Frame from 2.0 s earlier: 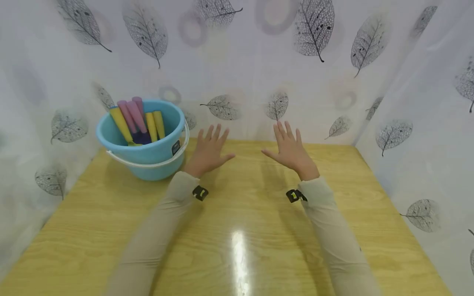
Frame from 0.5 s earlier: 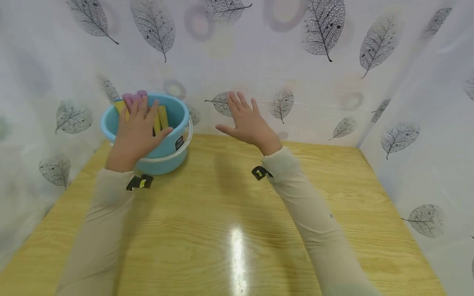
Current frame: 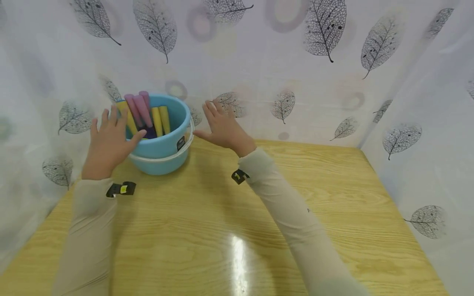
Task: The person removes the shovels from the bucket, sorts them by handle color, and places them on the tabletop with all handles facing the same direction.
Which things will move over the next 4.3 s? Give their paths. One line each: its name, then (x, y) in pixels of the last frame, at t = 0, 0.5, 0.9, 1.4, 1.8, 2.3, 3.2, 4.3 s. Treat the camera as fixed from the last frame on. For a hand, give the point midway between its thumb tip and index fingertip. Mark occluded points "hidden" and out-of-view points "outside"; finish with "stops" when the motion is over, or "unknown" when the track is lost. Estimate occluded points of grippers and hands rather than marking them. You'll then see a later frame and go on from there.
light blue plastic bucket: (155, 136) (155, 136) (155, 136) (154, 135) (154, 136) (155, 136) (178, 143) (199, 150)
green shovel with yellow handle: (165, 123) (165, 123) (165, 123) (165, 123) (165, 123) (170, 124) (194, 136) (215, 146)
green shovel with yellow handle: (158, 124) (158, 124) (158, 124) (158, 124) (158, 124) (162, 126) (187, 137) (206, 147)
left hand: (134, 117) (116, 119) (113, 121) (115, 121) (114, 122) (113, 121) (140, 129) (163, 131)
right hand: (198, 117) (182, 120) (179, 125) unknown

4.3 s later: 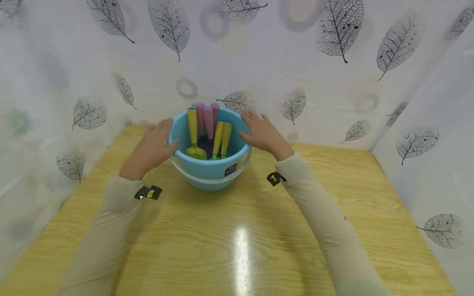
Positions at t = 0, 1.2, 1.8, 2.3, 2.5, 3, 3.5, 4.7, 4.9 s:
light blue plastic bucket: (210, 150) (194, 157) (189, 157) stops
green shovel with yellow handle: (225, 146) (213, 153) (207, 152) stops
green shovel with yellow handle: (216, 146) (207, 153) (201, 153) (198, 151) stops
left hand: (174, 129) (157, 137) (154, 130) stops
right hand: (239, 123) (227, 129) (221, 128) unknown

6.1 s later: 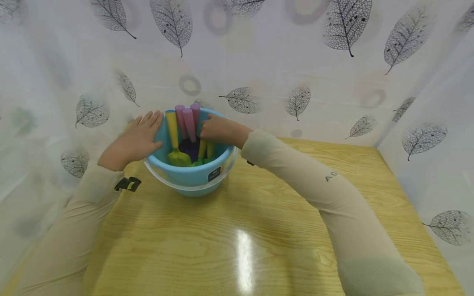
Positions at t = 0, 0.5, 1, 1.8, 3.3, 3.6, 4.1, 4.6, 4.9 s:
green shovel with yellow handle: (210, 150) (214, 144) (217, 139) (218, 130) (245, 117) (258, 114) (276, 115) (287, 122) (290, 128)
right hand: (207, 139) (212, 132) (219, 126) (228, 116) (265, 112) (278, 111) (294, 113) (305, 122) (306, 130)

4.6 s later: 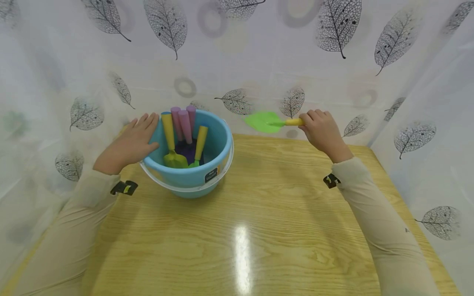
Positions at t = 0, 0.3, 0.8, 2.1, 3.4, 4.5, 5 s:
green shovel with yellow handle: (282, 123) (286, 129) (283, 136) (282, 144) (279, 147) stops
right hand: (299, 122) (300, 130) (297, 137) (294, 146) (292, 148) stops

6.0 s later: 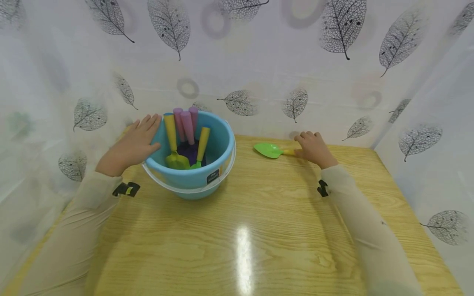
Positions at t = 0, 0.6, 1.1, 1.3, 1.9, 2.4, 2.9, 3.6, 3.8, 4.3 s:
right hand: (295, 147) (287, 132) (270, 121) (262, 118) (237, 117) (219, 123) (208, 133) (203, 139) (201, 140) (197, 141)

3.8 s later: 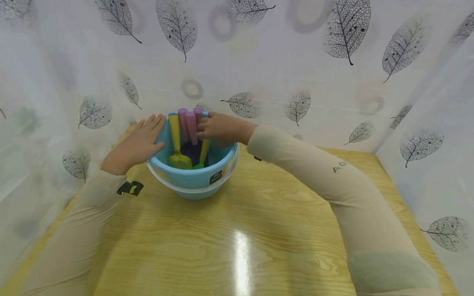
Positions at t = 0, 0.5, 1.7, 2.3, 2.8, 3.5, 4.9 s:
green shovel with yellow handle: (204, 151) (204, 152) (204, 154) (200, 155) (198, 155) (199, 151) (214, 133)
right hand: (205, 141) (201, 142) (200, 141) (195, 146) (196, 149) (197, 141) (225, 116)

